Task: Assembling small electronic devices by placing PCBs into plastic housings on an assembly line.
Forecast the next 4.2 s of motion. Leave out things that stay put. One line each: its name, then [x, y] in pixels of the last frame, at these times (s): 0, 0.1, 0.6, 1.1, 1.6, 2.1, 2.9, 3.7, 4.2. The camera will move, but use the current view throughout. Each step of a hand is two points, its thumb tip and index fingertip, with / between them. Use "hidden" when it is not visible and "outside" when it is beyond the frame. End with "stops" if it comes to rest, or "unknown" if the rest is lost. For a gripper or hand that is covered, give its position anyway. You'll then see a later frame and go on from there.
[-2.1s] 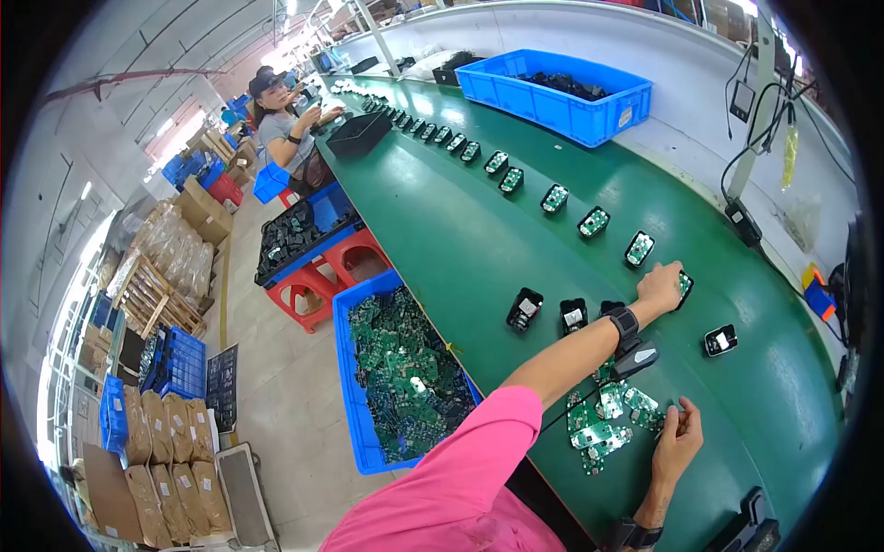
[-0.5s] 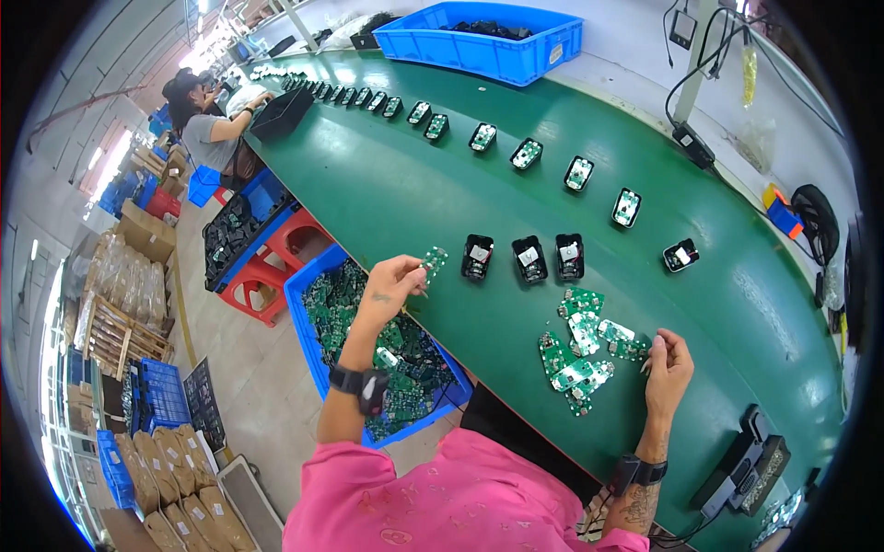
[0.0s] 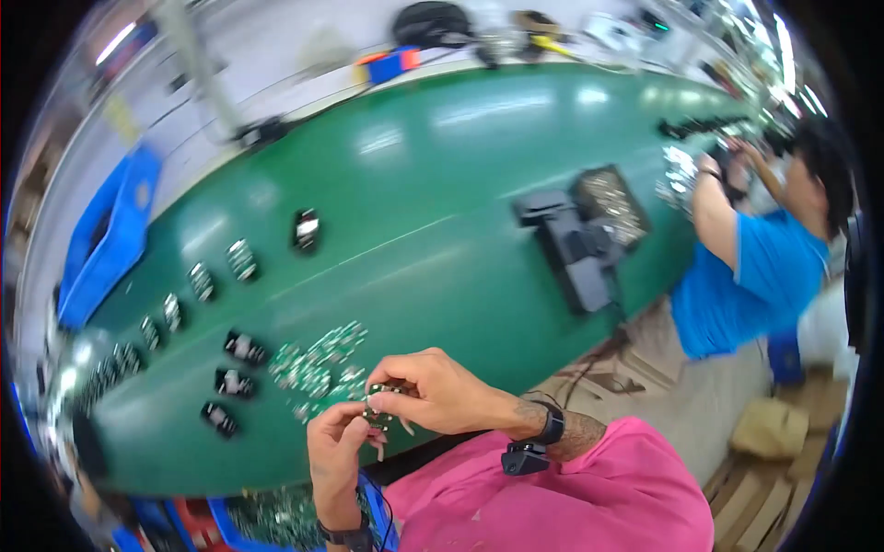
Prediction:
black plastic housing: hidden hidden hidden hidden hidden hidden [326, 362] [651, 202] hidden
green circuit board: [383, 404] [479, 372] [648, 281] [486, 345] [461, 352] [508, 321] [387, 304] hidden hidden
left hand: [376, 426]/[381, 408] [426, 396]/[432, 367] [402, 379]/[410, 369] [473, 376]/[455, 329] [440, 379]/[422, 343] [180, 404]/[167, 406] [327, 384]/[305, 360] [453, 345]/[450, 328] [398, 377]/[391, 355]
right hand: [380, 405]/[379, 397] [493, 363]/[489, 352] [660, 286]/[659, 278] [503, 329]/[488, 325] [479, 333]/[461, 325] [513, 310]/[503, 302] [413, 319]/[400, 314] [658, 201]/[661, 205] [669, 210]/[673, 209]

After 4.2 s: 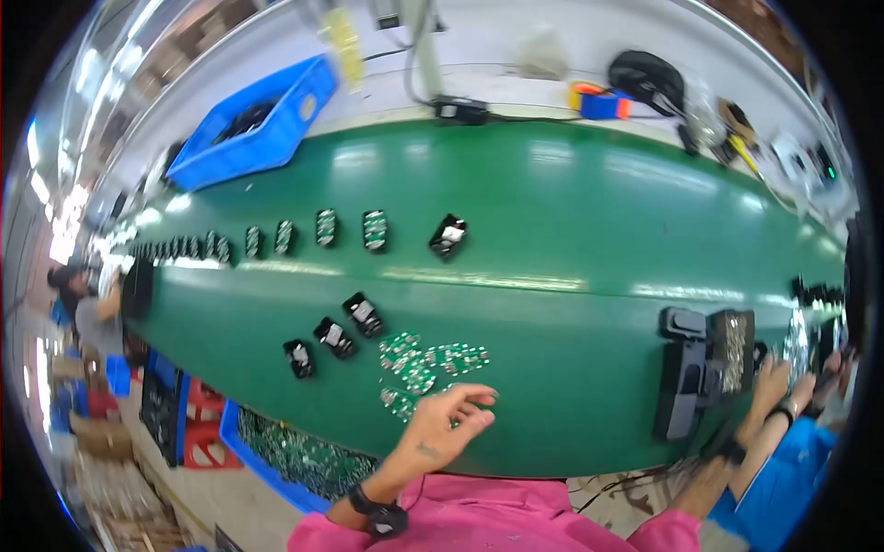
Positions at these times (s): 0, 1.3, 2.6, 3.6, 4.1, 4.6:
black plastic housing: [447, 235] [408, 421] [477, 413] [457, 398] [490, 397] [483, 396]
green circuit board: hidden hidden [502, 426] [480, 410] [491, 422] [494, 410]
left hand: [482, 414]/[485, 390] [407, 435]/[372, 403] [488, 429]/[497, 421] [476, 424]/[469, 388] [481, 431]/[487, 396] [481, 427]/[494, 395]
right hand: [767, 354]/[771, 354] [438, 378]/[446, 363] [517, 415]/[515, 416] [476, 427]/[481, 422] [504, 431]/[509, 431] [503, 427]/[502, 424]

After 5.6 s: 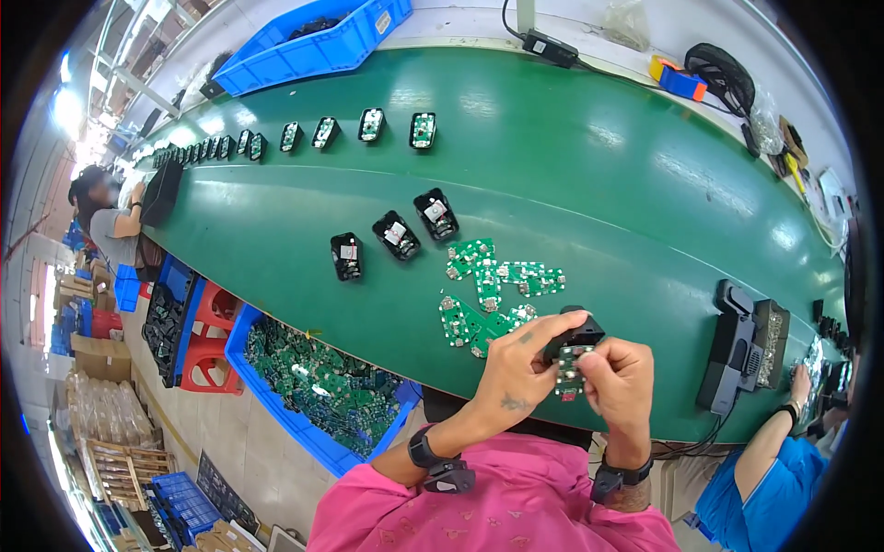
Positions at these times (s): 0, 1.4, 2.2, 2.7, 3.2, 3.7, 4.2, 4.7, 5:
black plastic housing: [575, 335] [605, 354] [526, 182] [460, 139] stops
black plastic housing: [435, 214] [435, 214] [435, 214] [435, 214] [452, 237] [406, 338] [432, 341] [488, 333] [518, 335]
green circuit board: [570, 371] hidden [526, 182] [460, 139] stops
green circuit board: hidden hidden hidden hidden hidden hidden [511, 282] [501, 344] [523, 343]
left hand: [563, 358]/[575, 313] [565, 364]/[575, 342] [481, 281]/[483, 275] [401, 318]/[402, 316] [443, 298]/[402, 259] [411, 332]/[412, 318] [453, 346]/[459, 332] [498, 355]/[504, 330] [523, 364]/[514, 304]
right hand: [586, 351]/[588, 374] [581, 362]/[591, 337] [538, 184]/[539, 174] [491, 160]/[498, 137] [479, 241]/[484, 242] [466, 329]/[463, 302] [516, 291]/[511, 262] [517, 342]/[512, 327] [532, 350]/[535, 330]

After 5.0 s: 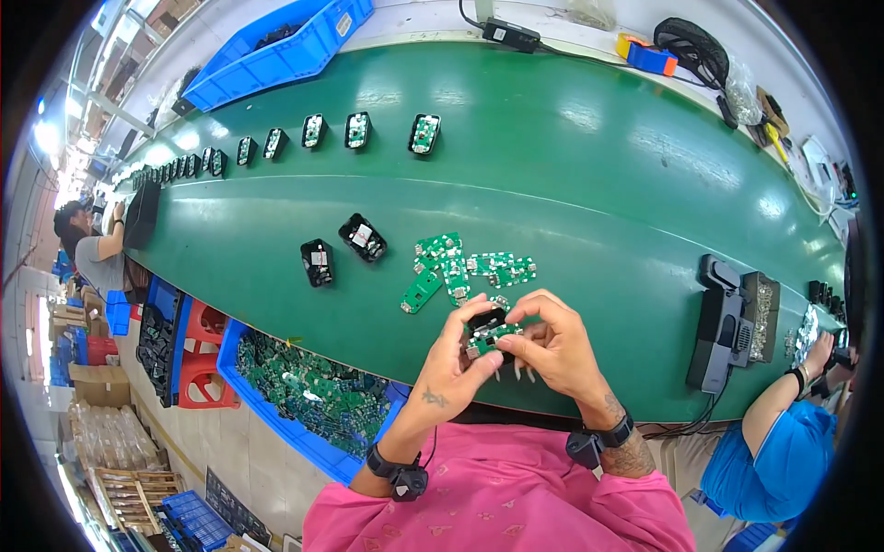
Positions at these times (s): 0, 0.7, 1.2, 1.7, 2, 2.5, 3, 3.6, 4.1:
black plastic housing: [486, 328] [508, 323] [518, 342] [509, 323] [512, 326] [507, 328] [505, 322] [481, 345] [487, 339]
green circuit board: [496, 335] [514, 330] [526, 340] [522, 339] [525, 347] [525, 343] [521, 337] [496, 358] [514, 357]
left hand: [497, 357]/[483, 297] [512, 341]/[504, 295] [522, 357]/[517, 311] [517, 353]/[507, 309] [516, 356]/[514, 317] [513, 355]/[518, 319] [511, 353]/[519, 312] [500, 374]/[488, 319] [503, 363]/[496, 302]
right hand: [506, 342]/[508, 322] [517, 352]/[516, 341] [525, 370]/[521, 356] [541, 350]/[546, 347] [536, 361]/[544, 360] [536, 360]/[542, 359] [534, 354]/[539, 353] [517, 353]/[521, 346] [527, 330]/[526, 357]

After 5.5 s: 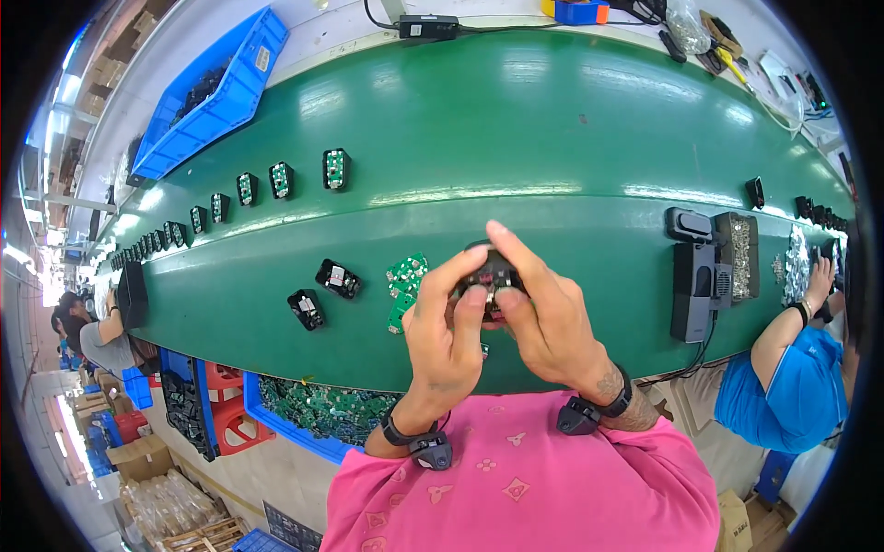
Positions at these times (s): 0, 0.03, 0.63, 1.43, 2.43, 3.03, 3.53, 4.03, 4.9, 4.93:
black plastic housing: [489, 280] [492, 280] [474, 241] [389, 164] stops
black plastic housing: [338, 279] [338, 279] [338, 279] [338, 279] [404, 320] [444, 288] [456, 289] [476, 299] [464, 295] [466, 295]
green circuit board: [490, 294] [493, 302] [474, 241] [389, 164] stops
green circuit board: hidden hidden hidden [485, 269] [469, 272] [465, 297] [479, 298] [471, 300] [479, 313] [480, 313]
left hand: [478, 289]/[474, 252] [478, 297]/[473, 258] [459, 232]/[453, 209] [369, 297]/[320, 279] [407, 313]/[432, 307] [460, 308]/[468, 283] [470, 309]/[477, 281] [483, 310]/[469, 259] [469, 321]/[460, 274] [469, 322]/[464, 274]
right hand: [501, 292]/[497, 237] [502, 295]/[497, 239] [490, 229]/[478, 205] [424, 228]/[419, 202] [467, 280]/[463, 256] [479, 285]/[487, 291] [490, 285]/[499, 295] [489, 297]/[481, 286] [504, 314]/[508, 312] [505, 315]/[509, 312]

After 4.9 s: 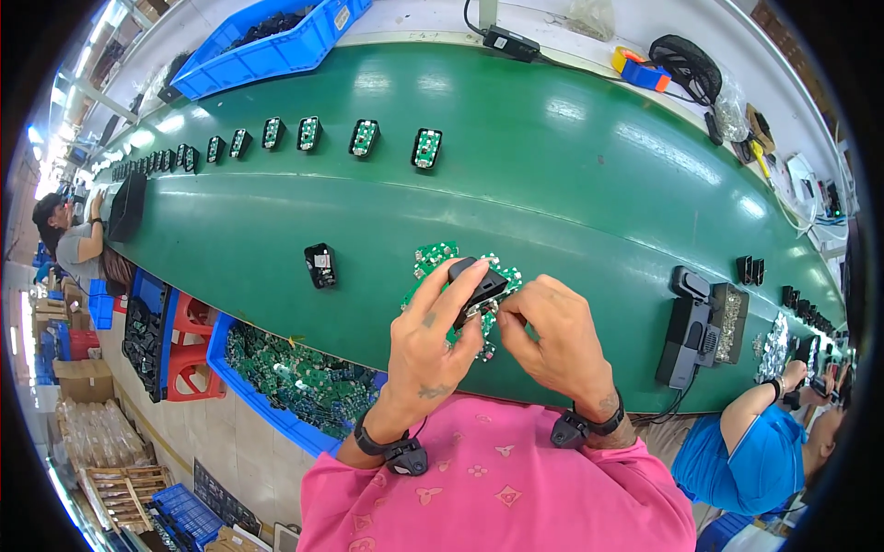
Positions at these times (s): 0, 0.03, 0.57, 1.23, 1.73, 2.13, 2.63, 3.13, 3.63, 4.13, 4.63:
black plastic housing: [477, 284] [479, 285] [477, 297] [483, 296] [493, 276] [532, 267] [549, 252] [560, 255] [550, 217] [583, 234] [514, 231]
green circuit board: [483, 308] [484, 309] [486, 318] [495, 315] [507, 286] [545, 273] [549, 289] [553, 281] [549, 232] [528, 231] [514, 231]
left hand: [469, 316]/[476, 264] [469, 317]/[480, 265] [469, 329]/[484, 280] [474, 327]/[494, 281] [491, 290]/[481, 245] [531, 300]/[526, 246] [533, 290]/[548, 238] [529, 279]/[551, 234] [531, 248]/[539, 194] [560, 257]/[566, 225] [506, 224]/[505, 201]
right hand: [505, 316]/[511, 315] [506, 318]/[511, 315] [507, 327]/[511, 325] [511, 320]/[511, 318] [532, 289]/[531, 289] [561, 269]/[555, 277] [559, 284]/[566, 305] [561, 282]/[567, 293] [558, 242]/[571, 263] [574, 258]/[585, 201] [524, 229]/[520, 204]

